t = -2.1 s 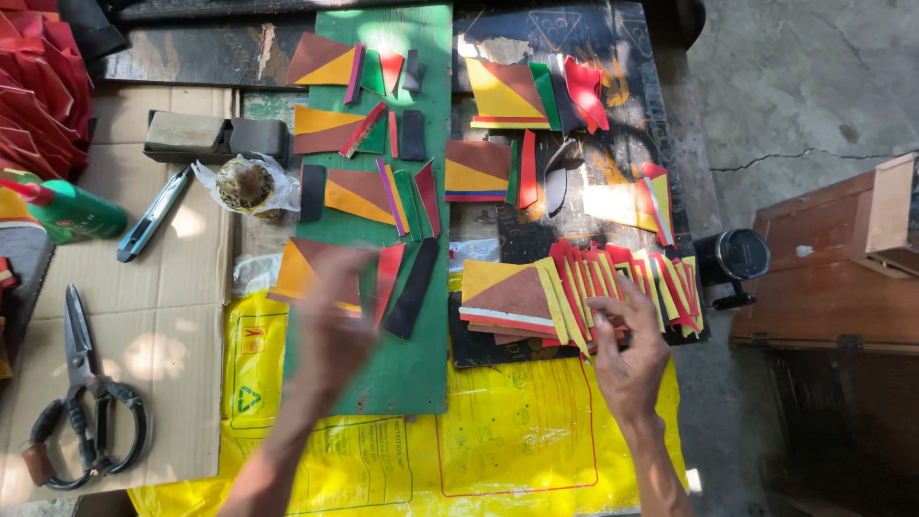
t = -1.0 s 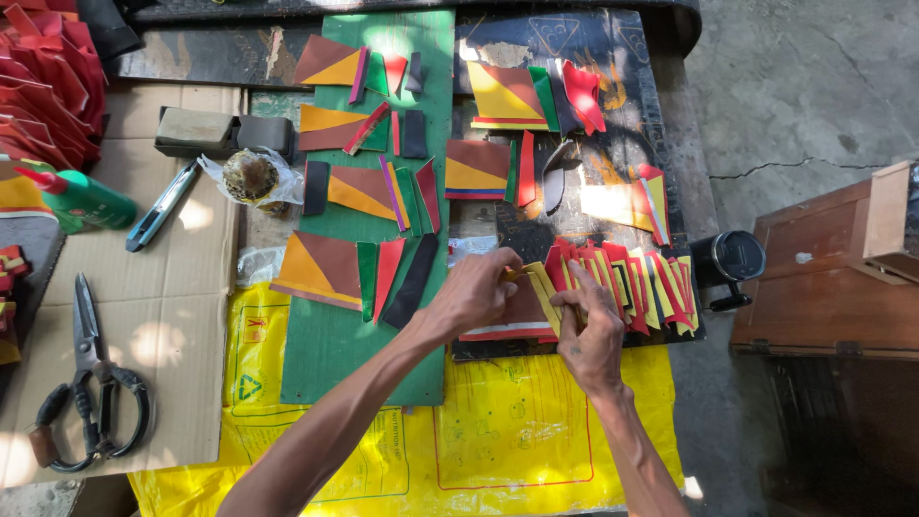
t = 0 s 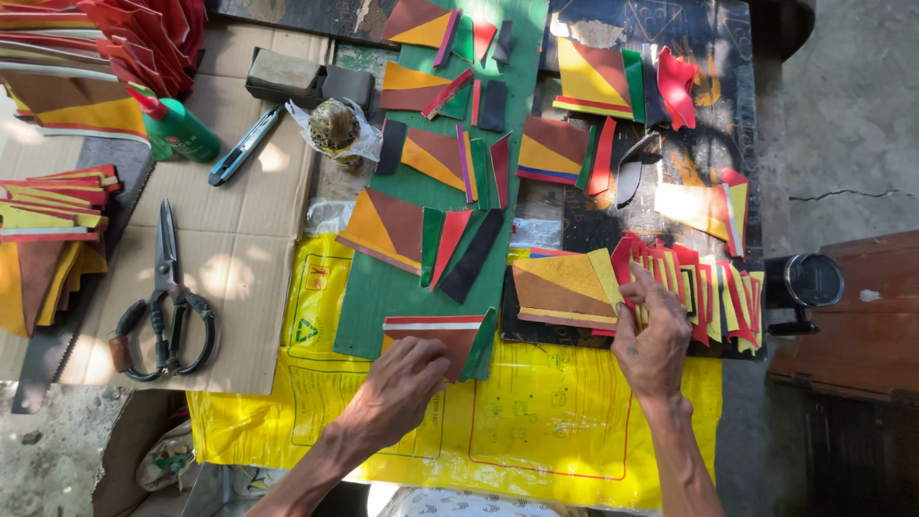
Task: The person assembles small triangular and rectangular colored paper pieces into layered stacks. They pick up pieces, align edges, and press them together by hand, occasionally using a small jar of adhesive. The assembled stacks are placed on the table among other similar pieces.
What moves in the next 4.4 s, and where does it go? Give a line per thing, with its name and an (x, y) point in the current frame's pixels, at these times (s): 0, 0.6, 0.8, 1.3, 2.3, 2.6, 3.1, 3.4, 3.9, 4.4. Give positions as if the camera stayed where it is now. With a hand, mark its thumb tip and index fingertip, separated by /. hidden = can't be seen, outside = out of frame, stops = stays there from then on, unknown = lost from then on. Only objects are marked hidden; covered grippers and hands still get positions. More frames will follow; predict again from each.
brown and orange panel with white stripe: (442, 342) (407, 360) stops
brown and orange panel with yellow stripe: (564, 290) (570, 290) (574, 288) (574, 286) (540, 245) (500, 287) (475, 352) (469, 343) (449, 354) (437, 331)
red tapered piece: hidden hidden hidden hidden (570, 192) (518, 221) (501, 289) (571, 275) (566, 316) (546, 331)
left hand: (440, 388)/(446, 369) (574, 336)/(597, 293) (589, 322)/(622, 272) (607, 335)/(626, 279) (541, 203)/(556, 185) (488, 230)/(502, 209) (487, 316)/(500, 286) (469, 318)/(484, 287) (449, 340)/(475, 308) (459, 327)/(483, 285)
right hand: (623, 307)/(636, 265) (678, 313)/(691, 288) (683, 318)/(697, 287) (658, 323)/(673, 281) (637, 325)/(666, 269) (653, 311)/(679, 272) (507, 307)/(517, 250) (564, 282)/(578, 249) (550, 331)/(564, 278) (547, 336)/(538, 309)

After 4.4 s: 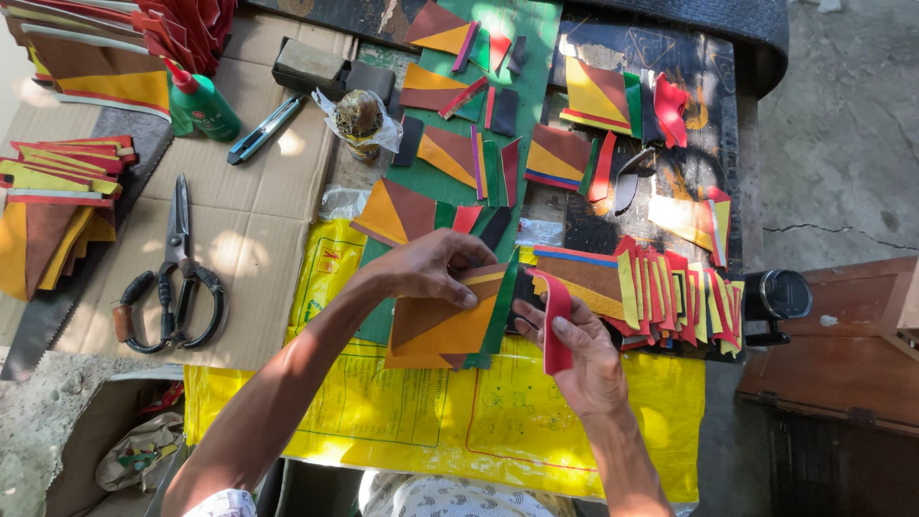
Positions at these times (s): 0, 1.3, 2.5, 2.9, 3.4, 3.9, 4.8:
brown and orange panel with yellow stripe: (448, 316) (463, 271) (471, 277) (478, 280) stops
red tapered piece: (554, 319) (573, 310) (556, 313) (564, 304) stops
left hand: (473, 310)/(496, 272) (481, 289)/(495, 271) (479, 288)/(487, 276) (490, 302)/(486, 282) (493, 302)/(497, 282) (491, 303)/(495, 283) (494, 309)/(496, 294)
right hand: (556, 323)/(548, 298) (575, 317)/(597, 269) (547, 324)/(563, 280) (555, 316)/(573, 274) (550, 316)/(568, 271) stops

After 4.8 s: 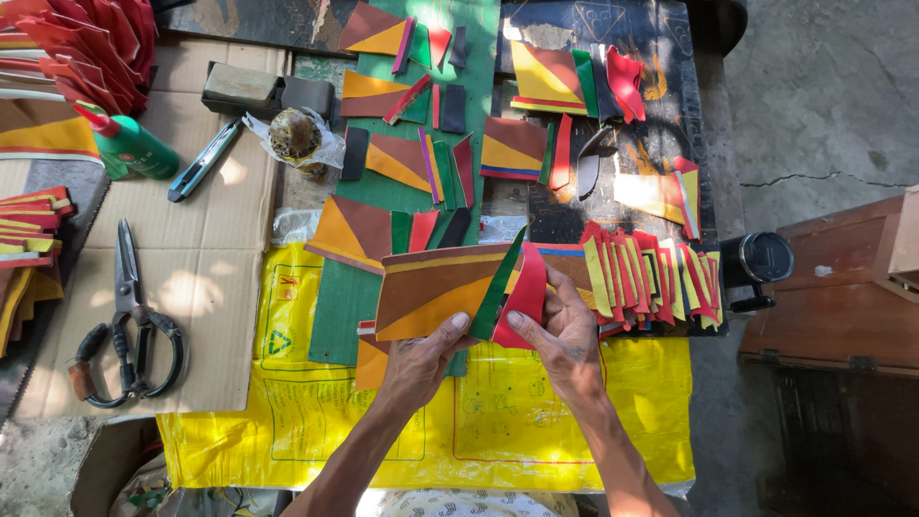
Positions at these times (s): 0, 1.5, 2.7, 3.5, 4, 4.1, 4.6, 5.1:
left hand: (457, 317)/(461, 301) (460, 317)/(464, 299) (457, 317)/(458, 297) (461, 318)/(465, 300) (460, 318)/(467, 308) (460, 318)/(466, 306) (477, 322)/(471, 306) (476, 320)/(471, 300)
right hand: (510, 317)/(529, 263) (507, 315)/(533, 259) (501, 333)/(539, 257) (505, 329)/(542, 252) (504, 330)/(540, 253) (504, 330)/(540, 253) (503, 326)/(517, 278) (507, 327)/(519, 279)

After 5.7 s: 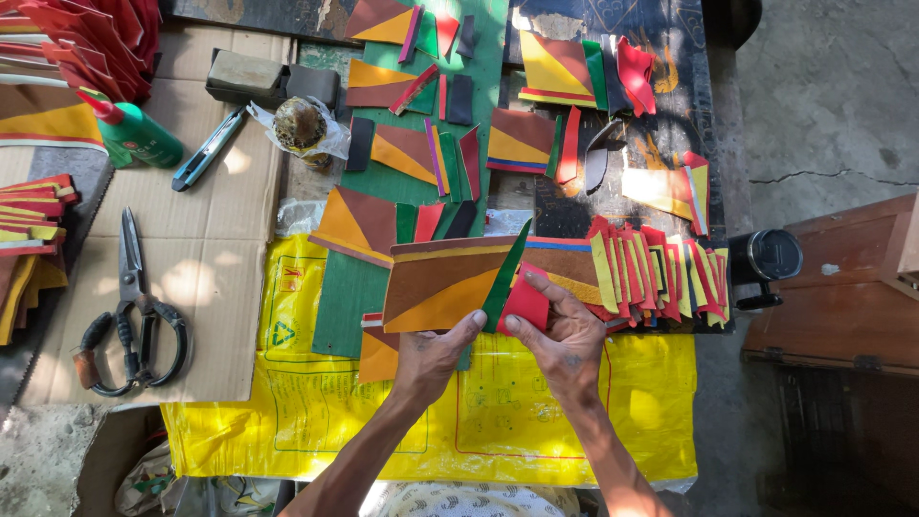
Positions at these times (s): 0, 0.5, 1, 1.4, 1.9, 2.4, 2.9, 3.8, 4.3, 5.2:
brown and orange panel with yellow stripe: (449, 284) (452, 285) (456, 290) (441, 303) (434, 308) (435, 311) (432, 314) (431, 319) (431, 321) (439, 323)
red tapered piece: (526, 300) (524, 302) (552, 292) (528, 301) (519, 308) (517, 310) (512, 316) (509, 317) (509, 317) (517, 318)
left hand: (480, 316)/(477, 295) (479, 315)/(477, 298) (390, 262)/(390, 195) (486, 322)/(485, 281) (486, 312)/(475, 273) (485, 318)/(484, 284) (489, 318)/(480, 275) (482, 317)/(495, 286) (494, 315)/(493, 278) (492, 304)/(494, 285)
right hand: (511, 322)/(528, 275) (508, 321)/(526, 277) (528, 320)/(548, 268) (504, 328)/(526, 273) (513, 321)/(526, 275) (512, 324)/(523, 278) (504, 332)/(517, 282) (509, 318)/(521, 275) (508, 319)/(520, 280) (518, 314)/(532, 278)

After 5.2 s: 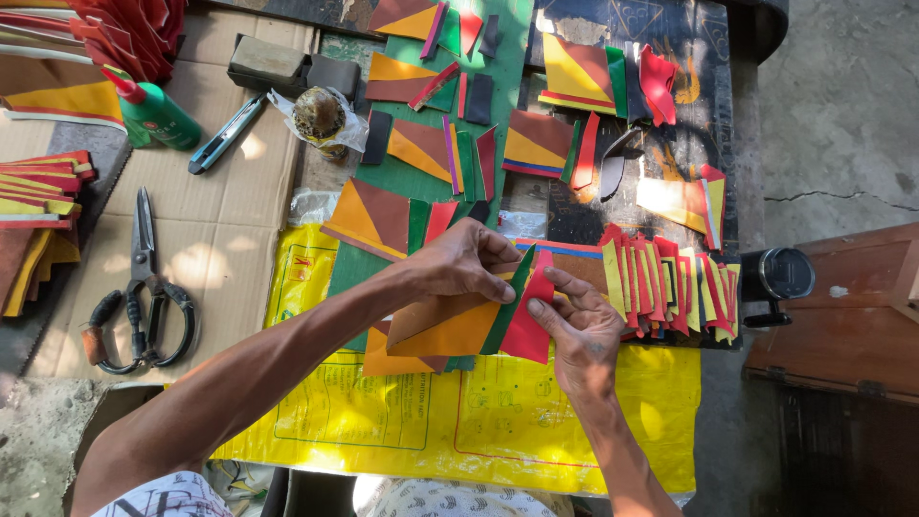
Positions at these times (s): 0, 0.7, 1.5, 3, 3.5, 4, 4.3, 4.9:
brown and orange panel with yellow stripe: (454, 313) (451, 322) (456, 310) (468, 301) (468, 304) (471, 302) (473, 302) (482, 302)
red tapered piece: (531, 312) (524, 315) (528, 317) (534, 304) (531, 308) (537, 300) (542, 301) (551, 301)
left hand: (507, 296)/(510, 278) (509, 303)/(496, 287) (514, 288)/(528, 262) (525, 271)/(528, 253) (522, 272)/(522, 257) (528, 275)/(528, 253) stops
right hand: (533, 308)/(548, 273) (530, 310)/(542, 274) (538, 298)/(548, 271) (542, 287)/(552, 267) (538, 290)/(549, 269) (546, 280)/(566, 240) (546, 277)/(569, 238) (555, 270)/(578, 235)

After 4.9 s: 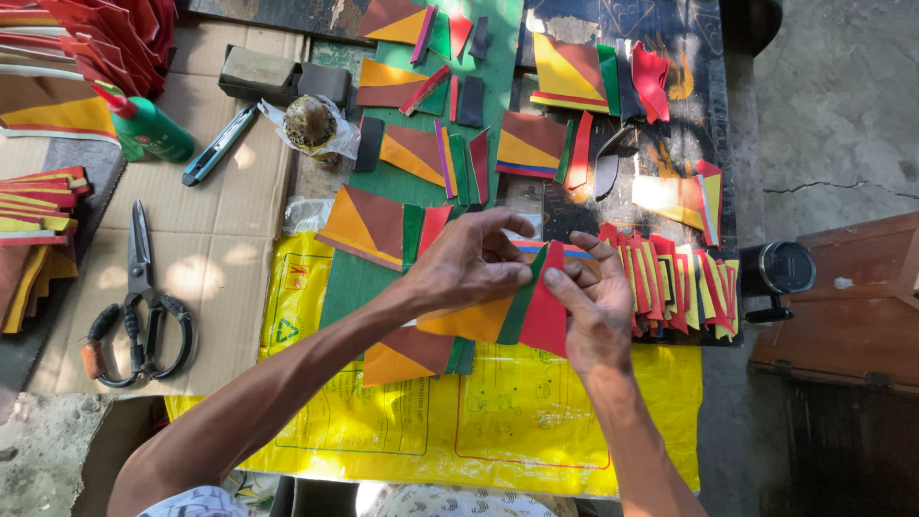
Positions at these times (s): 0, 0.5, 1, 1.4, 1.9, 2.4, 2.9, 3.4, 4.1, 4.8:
brown and orange panel with yellow stripe: (477, 307) (470, 321) (460, 322) (472, 328) (456, 338) (210, 311) (221, 304) stops
red tapered piece: (546, 306) (539, 298) (523, 281) (510, 263) (477, 272) (203, 240) (233, 238) stops
left hand: (523, 277)/(523, 254) (509, 281)/(515, 266) (484, 276)/(481, 272) (490, 279)/(482, 258) (427, 274)/(435, 273) (167, 238)/(156, 255) (434, 280)/(434, 248) (577, 306)/(599, 273) (583, 299)/(587, 272) (554, 246)/(564, 255)
right hand: (549, 274)/(571, 239) (527, 279)/(531, 286) (542, 289)/(544, 234) (513, 286)/(523, 258) (493, 305)/(507, 260) (566, 303)/(575, 298) (687, 307)/(696, 290) (654, 308)/(672, 268) (614, 303)/(615, 289) (655, 278)/(672, 272)

